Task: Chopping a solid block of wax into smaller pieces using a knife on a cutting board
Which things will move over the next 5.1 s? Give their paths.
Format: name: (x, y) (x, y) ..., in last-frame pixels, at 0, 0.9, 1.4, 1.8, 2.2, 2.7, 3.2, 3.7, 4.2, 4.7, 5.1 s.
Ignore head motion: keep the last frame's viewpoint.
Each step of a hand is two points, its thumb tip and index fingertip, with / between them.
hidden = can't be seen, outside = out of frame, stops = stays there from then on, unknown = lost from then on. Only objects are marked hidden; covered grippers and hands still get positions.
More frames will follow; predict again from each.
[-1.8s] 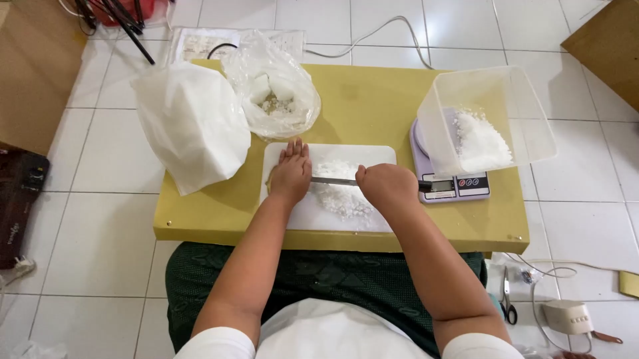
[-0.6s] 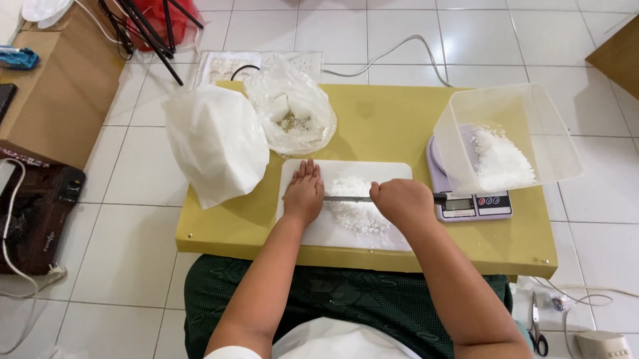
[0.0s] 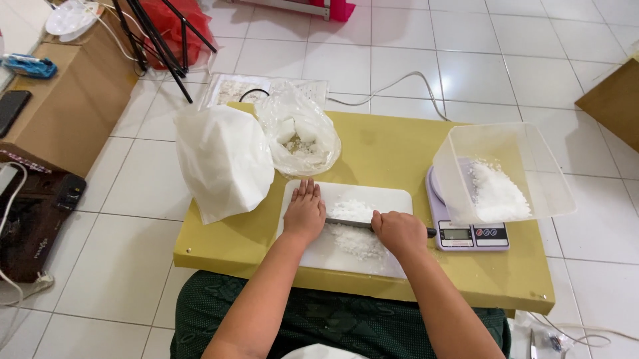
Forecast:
kitchen knife with black handle: (360, 225) (365, 230) (365, 230) (368, 243) (368, 243) (367, 243) (371, 241) (374, 247) (373, 263) (373, 257) (370, 256)
left hand: (321, 203)/(317, 187) (325, 213)/(322, 197) (326, 214)/(321, 195) (328, 222)/(325, 203) (326, 221)/(323, 202) (330, 223)/(326, 205) (338, 220)/(333, 201) (342, 226)/(338, 204) (341, 237)/(338, 214) stops
right hand: (375, 217)/(388, 232) (384, 222)/(397, 237) (383, 222)/(394, 236) (394, 240)/(397, 238) (387, 234)/(399, 247) (386, 234)/(400, 251) (389, 231)/(402, 245) (394, 242)/(407, 249) (390, 249)/(401, 261) stops

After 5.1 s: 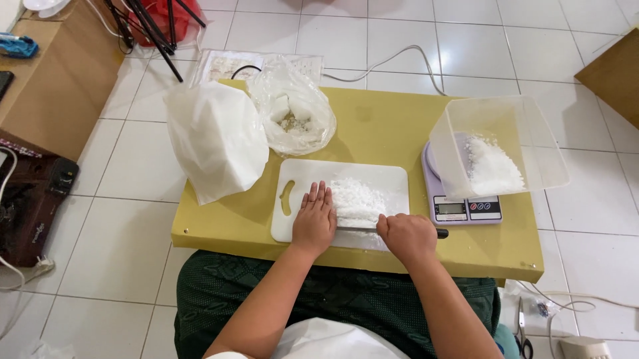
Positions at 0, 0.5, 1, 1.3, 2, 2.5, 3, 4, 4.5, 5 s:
kitchen knife with black handle: (365, 230) (365, 221) (365, 217) (368, 218) (365, 206) (365, 205) (362, 196) (360, 185) (358, 188) (359, 192)
left hand: (333, 212)/(329, 189) (331, 201)/(327, 181) (331, 204)/(327, 184) (335, 194)/(331, 172) (328, 193)/(324, 174) (332, 185)/(327, 164) (329, 184)/(325, 166) (331, 167)/(329, 160) (327, 171)/(327, 160) (327, 172)/(327, 161)
right hand: (382, 220)/(396, 231) (382, 212)/(397, 225) (382, 205)/(397, 217) (385, 210)/(396, 220) (383, 194)/(394, 203) (381, 194)/(392, 205) (380, 182)/(392, 192) (376, 174)/(388, 183) (375, 177)/(385, 186) (376, 181)/(387, 190)

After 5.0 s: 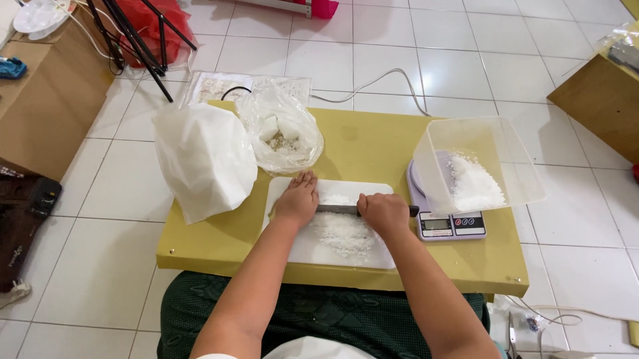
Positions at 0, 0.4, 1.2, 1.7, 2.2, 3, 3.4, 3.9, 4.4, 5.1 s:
kitchen knife with black handle: (346, 209) (345, 208) (347, 208) (348, 193) (349, 215) (347, 215) (344, 218) (345, 224) (345, 226) (341, 233)
left hand: (315, 191)/(315, 179) (314, 191)/(315, 179) (321, 189)/(322, 185) (316, 188)/(316, 188) (316, 216)/(317, 217) (314, 203)/(311, 190) (312, 204)/(310, 188) (314, 208)/(311, 190) (313, 210)/(309, 190) (310, 211)/(309, 191)
right hand: (362, 199)/(373, 208) (360, 197)/(370, 206) (361, 196)/(372, 209) (362, 180)/(370, 191) (359, 225)/(372, 218) (367, 208)/(379, 219) (362, 212)/(371, 225) (362, 218)/(374, 233) (360, 217)/(371, 232) (357, 225)/(367, 243)

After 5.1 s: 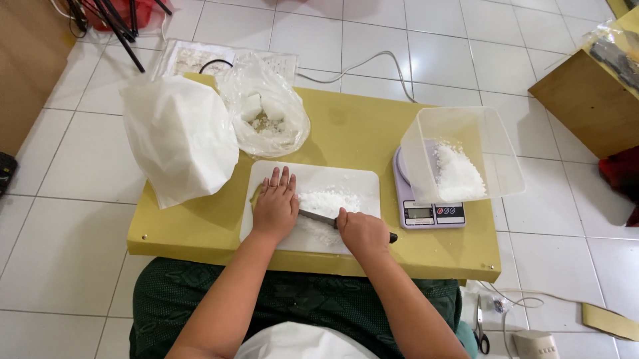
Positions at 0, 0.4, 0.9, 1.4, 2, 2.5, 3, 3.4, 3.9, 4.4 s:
kitchen knife with black handle: (326, 220) (336, 241) (336, 230) (347, 214) (351, 221) (350, 213) (347, 211) (346, 208) (339, 196) (339, 199)
left hand: (295, 197)/(294, 176) (302, 219)/(295, 192) (308, 220)/(300, 193) (313, 201)/(310, 179) (314, 205)/(316, 179) (312, 204)/(310, 178) (311, 201)/(308, 175) (309, 194)/(309, 169) (302, 184)/(301, 158) (303, 186)/(303, 161)
right hand: (344, 213)/(353, 230) (340, 244)/(360, 249) (343, 238)/(361, 235) (360, 200)/(376, 221) (369, 211)/(379, 223) (366, 203)/(378, 212) (363, 196)/(373, 209) (363, 195)/(374, 205) (357, 184)/(369, 193) (359, 188)/(370, 199)

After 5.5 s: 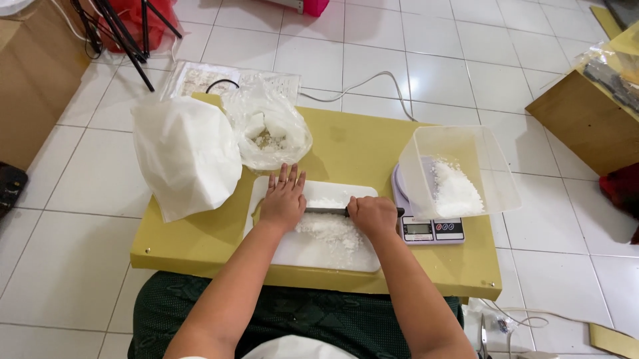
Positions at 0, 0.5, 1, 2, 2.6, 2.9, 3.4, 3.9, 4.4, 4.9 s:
kitchen knife with black handle: (335, 211) (335, 205) (336, 195) (336, 208) (333, 213) (335, 217) (334, 219) (333, 222) (334, 225) (339, 237)
left hand: (301, 197)/(303, 174) (301, 191)/(303, 170) (301, 183)/(302, 164) (297, 200)/(299, 180) (295, 201)/(299, 182) (296, 201)/(300, 182) (295, 201)/(299, 181) (296, 201)/(301, 181) (297, 202)/(302, 182) (296, 222)/(300, 198)
right hand: (354, 201)/(364, 210) (353, 194)/(361, 204) (350, 185)/(360, 194) (352, 196)/(363, 205) (356, 205)/(361, 214) (352, 208)/(362, 220) (352, 211)/(361, 225) (352, 215)/(361, 228) (353, 217)/(361, 230) (360, 227)/(367, 240)

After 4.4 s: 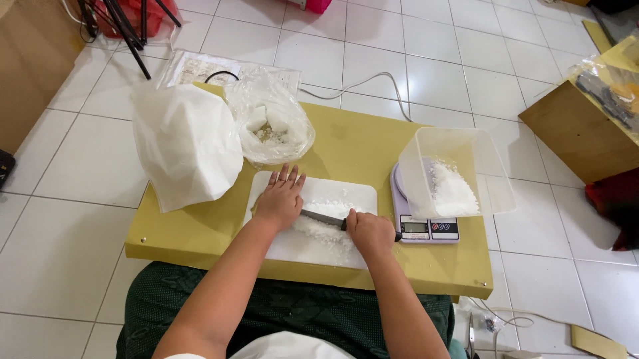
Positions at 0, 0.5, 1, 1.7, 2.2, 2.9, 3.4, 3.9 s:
kitchen knife with black handle: (333, 221) (338, 234) (339, 231) (341, 227) (339, 225) (331, 220) stops
left hand: (298, 197)/(303, 177) (296, 217)/(301, 193) (295, 216)/(299, 191) (295, 213)/(296, 187) (294, 212)/(294, 186) (309, 197)/(307, 180) stops
right hand: (353, 214)/(359, 227) (361, 224)/(366, 237) (362, 223)/(369, 234) (360, 214)/(366, 224) (357, 213)/(363, 223) (348, 210)/(355, 220) stops

